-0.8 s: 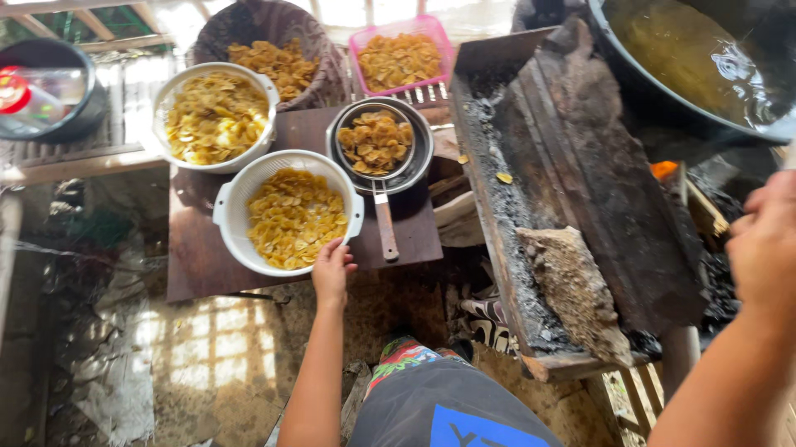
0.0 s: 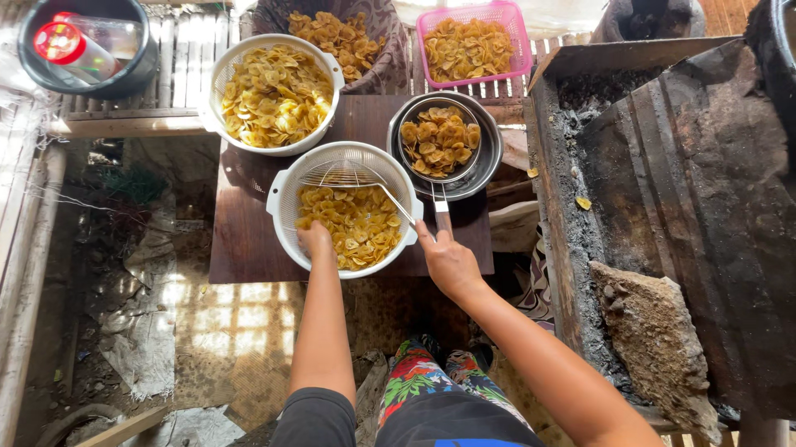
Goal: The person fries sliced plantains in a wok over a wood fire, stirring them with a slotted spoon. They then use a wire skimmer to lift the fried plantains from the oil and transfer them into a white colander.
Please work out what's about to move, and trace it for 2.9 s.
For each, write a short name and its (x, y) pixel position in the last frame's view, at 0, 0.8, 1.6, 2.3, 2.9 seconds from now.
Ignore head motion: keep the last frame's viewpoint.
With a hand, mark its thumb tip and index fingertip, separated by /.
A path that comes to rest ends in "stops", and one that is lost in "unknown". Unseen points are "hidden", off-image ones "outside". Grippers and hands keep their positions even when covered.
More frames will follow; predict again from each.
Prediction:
wire skimmer: (373, 184) (378, 161) (383, 192) (382, 213) (381, 218)
bunch of yellow plantain slices: (351, 223) (347, 213) (341, 205) (342, 196) (342, 195)
left hand: (316, 221)/(302, 223) (310, 215)/(298, 218) (315, 201)/(312, 208) (316, 169)/(303, 159) (338, 167)/(327, 156)
right hand: (436, 247)/(421, 217) (439, 225)/(420, 192) (420, 230)/(417, 224) (404, 236)/(408, 234) (407, 242)/(407, 238)

